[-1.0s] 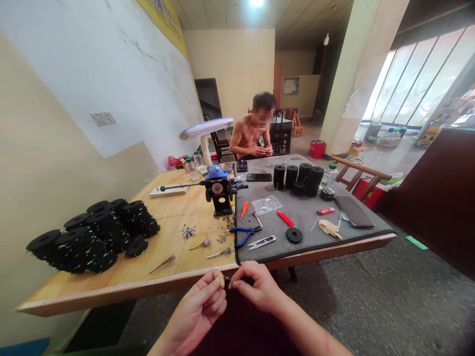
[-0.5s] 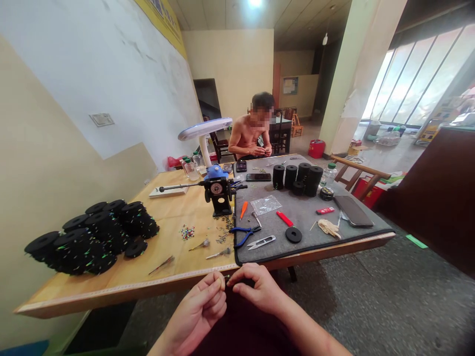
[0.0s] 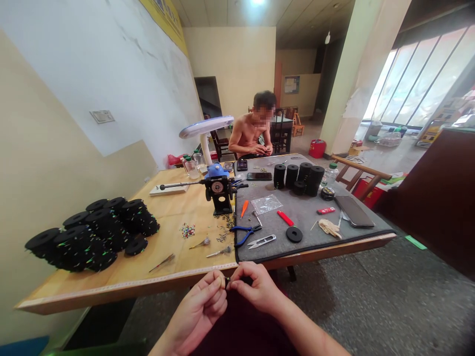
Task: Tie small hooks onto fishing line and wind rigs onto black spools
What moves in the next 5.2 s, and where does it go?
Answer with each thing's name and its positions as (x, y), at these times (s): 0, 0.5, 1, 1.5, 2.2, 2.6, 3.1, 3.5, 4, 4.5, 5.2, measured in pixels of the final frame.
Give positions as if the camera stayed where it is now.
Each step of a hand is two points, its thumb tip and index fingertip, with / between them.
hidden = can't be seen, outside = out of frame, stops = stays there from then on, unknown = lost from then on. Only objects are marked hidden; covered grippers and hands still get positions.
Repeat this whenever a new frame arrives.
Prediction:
black foam spool: (295, 234) (295, 234) (295, 234) (295, 234) (295, 234) (295, 234) (293, 235) (294, 238) (225, 291) (199, 284) (194, 301)
fishing line rig with small beads: (227, 281) (227, 282) (227, 281) (227, 284) (227, 282) (227, 282) hidden hidden hidden (223, 308) (225, 329)
right hand: (232, 284)/(232, 289) (233, 286)/(230, 289) (229, 281)/(230, 291) (231, 284)/(233, 294) (233, 281)/(231, 286) (233, 282)/(232, 289) (291, 237)/(294, 233) (294, 237)/(297, 233) (239, 274)/(238, 273) (219, 302)/(224, 311) (224, 314)/(230, 322)

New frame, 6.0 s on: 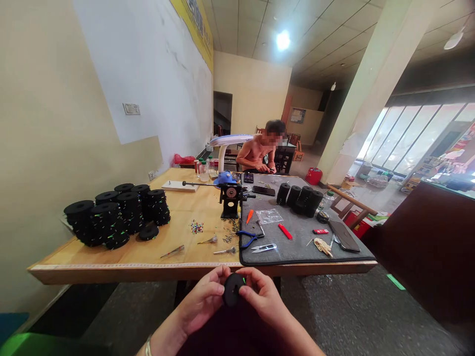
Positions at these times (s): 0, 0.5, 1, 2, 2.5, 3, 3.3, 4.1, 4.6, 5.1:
black foam spool: (234, 290) (233, 278) (236, 275) (238, 288) (232, 294) (234, 295) (239, 292) (238, 296) stops
fishing line rig with small beads: (240, 284) (240, 278) (234, 268) hidden hidden hidden hidden hidden hidden hidden
left hand: (226, 292)/(229, 280) (232, 277)/(231, 272) (233, 280)/(234, 272) (239, 284)/(236, 284) (236, 288)/(234, 287) (232, 285)/(236, 282) (240, 287)/(238, 290) (235, 292)/(239, 287) (239, 296)/(237, 291) (234, 299)/(240, 278)
right hand: (240, 288)/(237, 280) (240, 286)/(238, 275) (239, 287)/(237, 281) (241, 294)/(241, 292) (243, 294)/(238, 287) (244, 294)/(238, 293) (244, 295)/(238, 292) (248, 303)/(239, 298) (249, 296)/(247, 302) (249, 287)/(251, 297)

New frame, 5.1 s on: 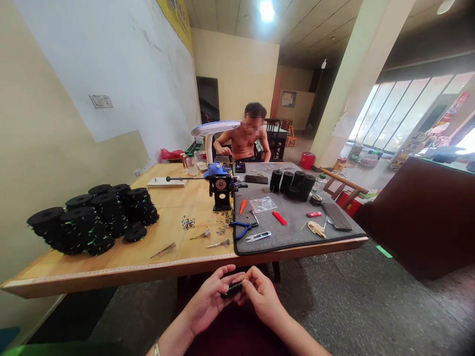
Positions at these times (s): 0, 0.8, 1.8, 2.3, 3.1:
left hand: (228, 291)/(234, 269) (237, 290)/(236, 276) (235, 297)/(240, 274) (237, 295)/(240, 277) (242, 290)/(239, 279)

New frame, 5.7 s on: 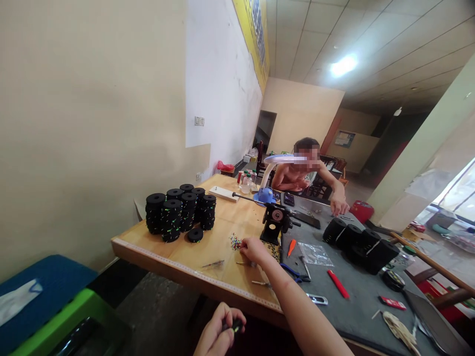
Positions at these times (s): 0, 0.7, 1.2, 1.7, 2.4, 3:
black foam spool: (235, 325) (245, 328) (253, 339) (253, 344) stops
left hand: (233, 329)/(228, 333) (246, 332)/(245, 335) (258, 341)/(257, 341) (256, 346)/(258, 342) stops
right hand: (240, 249)/(242, 250) (263, 324)/(265, 337) (268, 334)/(269, 344) (266, 339)/(268, 349) (273, 341)/(268, 339) (270, 340)/(271, 350)

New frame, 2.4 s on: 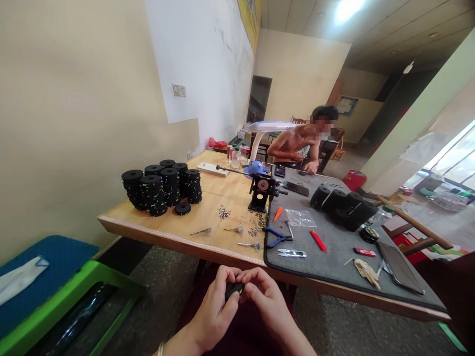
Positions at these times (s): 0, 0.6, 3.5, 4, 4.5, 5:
black foam spool: (234, 290) (233, 289) (200, 169) (220, 254) (231, 281) (238, 291)
left hand: (236, 291)/(236, 285) (236, 292)/(235, 286) (203, 173)/(203, 159) (228, 258)/(220, 239) (235, 287)/(233, 263) (241, 296)/(243, 277)

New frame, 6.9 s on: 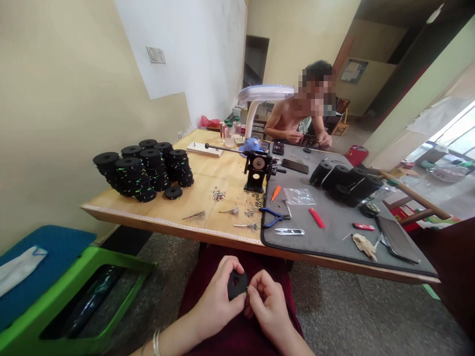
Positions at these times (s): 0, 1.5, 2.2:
left hand: (240, 292)/(243, 277) (242, 294)/(241, 274) (244, 284)/(236, 271)
right hand: (247, 285)/(252, 294) (250, 275)/(254, 285) (249, 279)/(249, 286)

